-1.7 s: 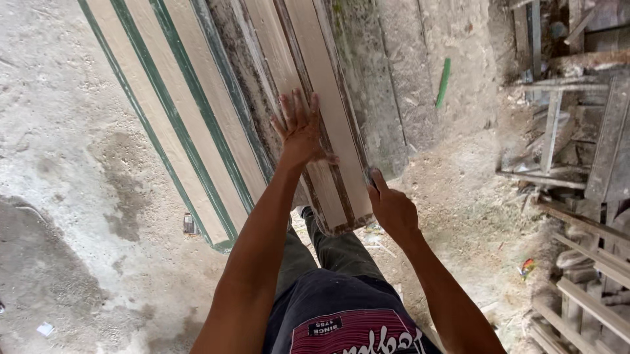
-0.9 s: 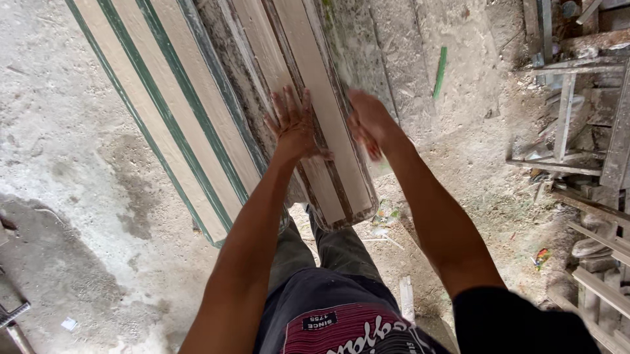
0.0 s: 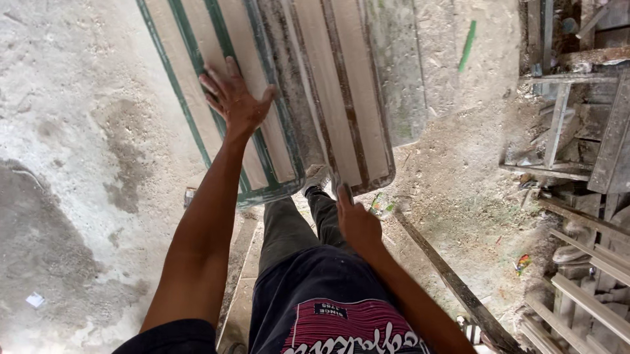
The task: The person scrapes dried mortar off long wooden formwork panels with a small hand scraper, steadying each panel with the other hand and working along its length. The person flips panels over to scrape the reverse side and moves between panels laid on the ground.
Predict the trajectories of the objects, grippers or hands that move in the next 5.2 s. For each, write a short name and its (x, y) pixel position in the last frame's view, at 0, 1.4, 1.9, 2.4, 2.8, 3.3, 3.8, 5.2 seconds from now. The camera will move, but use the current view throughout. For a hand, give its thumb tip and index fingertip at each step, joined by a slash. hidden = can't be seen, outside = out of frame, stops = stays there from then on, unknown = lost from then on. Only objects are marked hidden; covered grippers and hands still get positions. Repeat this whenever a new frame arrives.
red-handled hand scraper: (348, 203) (325, 73) (335, 126) (318, 31) outside outside outside outside
left hand: (279, 86)/(227, 51) (298, 115)/(244, 60) (307, 122)/(256, 70) (263, 43)/outside (259, 44)/outside (261, 57)/outside outside outside
right hand: (336, 206)/(341, 182) (315, 76)/(316, 57) (322, 125)/(327, 103) (304, 41)/(316, 22) outside outside outside outside

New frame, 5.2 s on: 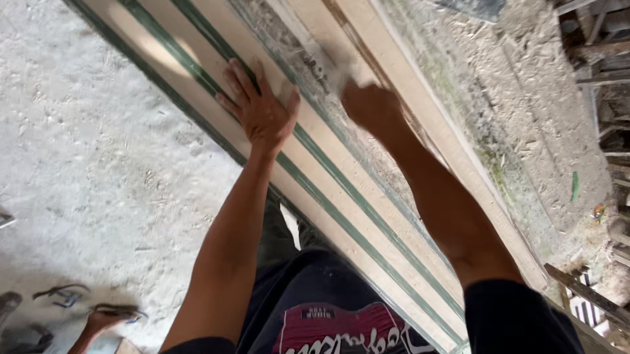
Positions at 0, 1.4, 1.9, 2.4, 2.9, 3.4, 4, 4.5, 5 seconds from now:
red-handled hand scraper: (355, 90) (304, 25) outside outside (412, 206) (503, 261) (502, 244) (464, 182) (465, 167)
left hand: (295, 91)/(256, 63) (298, 95)/(263, 66) (298, 95)/(264, 66) (299, 98)/(266, 69) (294, 96)/(263, 72) (379, 153)/(371, 120) (377, 156)/(365, 122) (380, 158)/(366, 123) (381, 157)/(370, 122)
right hand: (341, 98)/(340, 78) (292, 35)/(295, 22) outside (278, 7)/outside (404, 206)/(415, 187) (490, 252)/(499, 240) (480, 233)/(481, 218) (443, 174)/(439, 163) (444, 159)/(446, 148)

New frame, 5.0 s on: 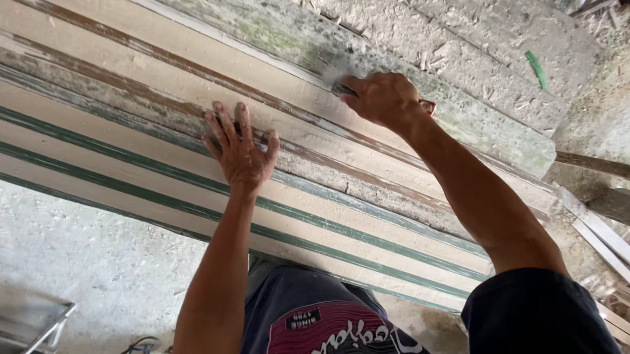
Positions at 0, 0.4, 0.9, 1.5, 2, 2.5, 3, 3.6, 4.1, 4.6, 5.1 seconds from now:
red-handled hand scraper: (382, 98) (500, 160) (408, 114) (380, 100) (409, 121) (353, 94) (243, 43) (492, 182) (396, 137) (465, 170) (302, 76)
left hand: (275, 134)/(240, 104) (277, 135)/(242, 105) (276, 129)/(242, 99) (278, 129)/(244, 99) (277, 132)/(245, 103) (188, 93)/(136, 59) (128, 48)/(79, 18) (110, 55)/(61, 25) (106, 57)/(50, 27) (108, 50)/(53, 20) (113, 45)/(61, 16)
right hand: (350, 101)/(353, 87) (464, 161)/(469, 144) (371, 115)/(377, 97) (343, 100)/(353, 88) (369, 115)/(374, 96) (315, 92)/(325, 77) (226, 40)/(235, 36) (481, 174)/(488, 170) (375, 124)/(373, 109) (449, 161)/(447, 140) (268, 81)/(267, 58)

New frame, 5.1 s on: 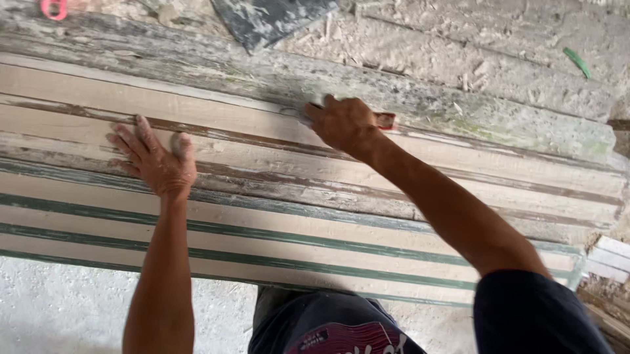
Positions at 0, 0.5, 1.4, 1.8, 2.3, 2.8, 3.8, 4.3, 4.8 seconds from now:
red-handled hand scraper: (348, 116) (294, 99) (327, 111) (232, 75) (197, 79) (221, 89) (178, 75) (77, 42) (174, 52)
left hand: (185, 131)/(139, 117) (191, 128)/(142, 111) (165, 101)/(128, 70) (141, 64)/(126, 54) (62, 126)/(12, 113) (66, 121)/(1, 109) (66, 118)/(14, 103) (74, 120)/(39, 108) (76, 121)/(22, 108)
right hand: (318, 128)/(313, 107) (265, 105)/(271, 96) (291, 114)/(298, 96) (195, 85)/(200, 71) (158, 91)/(161, 75) (186, 99)/(192, 79) (149, 86)/(145, 66) (36, 57)/(46, 44) (148, 57)/(162, 53)

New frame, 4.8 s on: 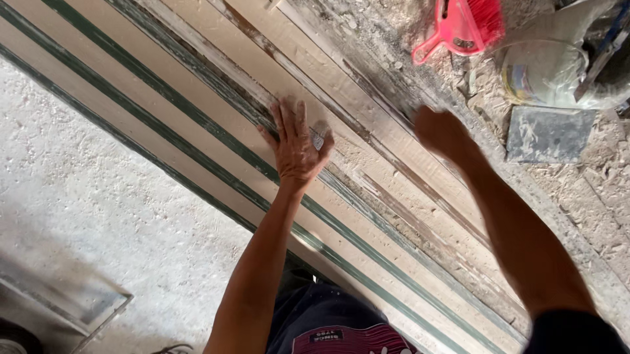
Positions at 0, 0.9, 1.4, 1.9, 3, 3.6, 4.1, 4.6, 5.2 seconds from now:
red-handled hand scraper: (438, 130) (530, 253) (527, 255) (516, 249) (467, 180) (420, 122) (384, 92) (440, 140) (372, 78)
left hand: (329, 134)/(299, 103) (321, 134)/(289, 103) (322, 134)/(289, 104) (323, 136)/(287, 106) (323, 132)/(291, 103) (323, 131)/(293, 100) (334, 137)/(304, 108) (224, 43)/(181, 15) (233, 51)/(184, 14)
right hand: (413, 119)/(420, 119) (504, 236)/(507, 219) (498, 244)/(499, 226) (491, 240)/(494, 223) (434, 175)/(438, 157) (388, 118)/(395, 114) (346, 79)/(358, 73) (400, 127)/(410, 109) (330, 67)/(339, 55)

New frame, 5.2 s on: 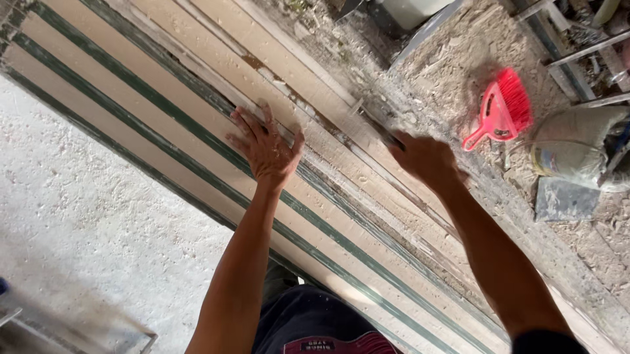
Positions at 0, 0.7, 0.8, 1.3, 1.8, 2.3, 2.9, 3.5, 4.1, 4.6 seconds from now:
red-handled hand scraper: (423, 157) (350, 87) (324, 61) (405, 120) (497, 228) (442, 183) (404, 132) (439, 176) (440, 217) (420, 190)
left hand: (299, 130)/(261, 103) (300, 124)/(262, 97) (298, 127)/(262, 99) (302, 129)/(263, 100) (297, 132)/(257, 102) (293, 126)/(253, 97) (296, 125)/(259, 95) (293, 128)/(250, 100) (305, 153)/(261, 135) (306, 151)/(267, 131)
right hand: (387, 148)/(391, 134) (320, 79)/(329, 85) (285, 49)/(298, 55) (367, 106)/(379, 126) (479, 217)/(482, 211) (415, 175)/(414, 160) (369, 123)/(370, 113) (418, 177)/(421, 158) (414, 213)/(419, 195) (393, 180)/(398, 172)

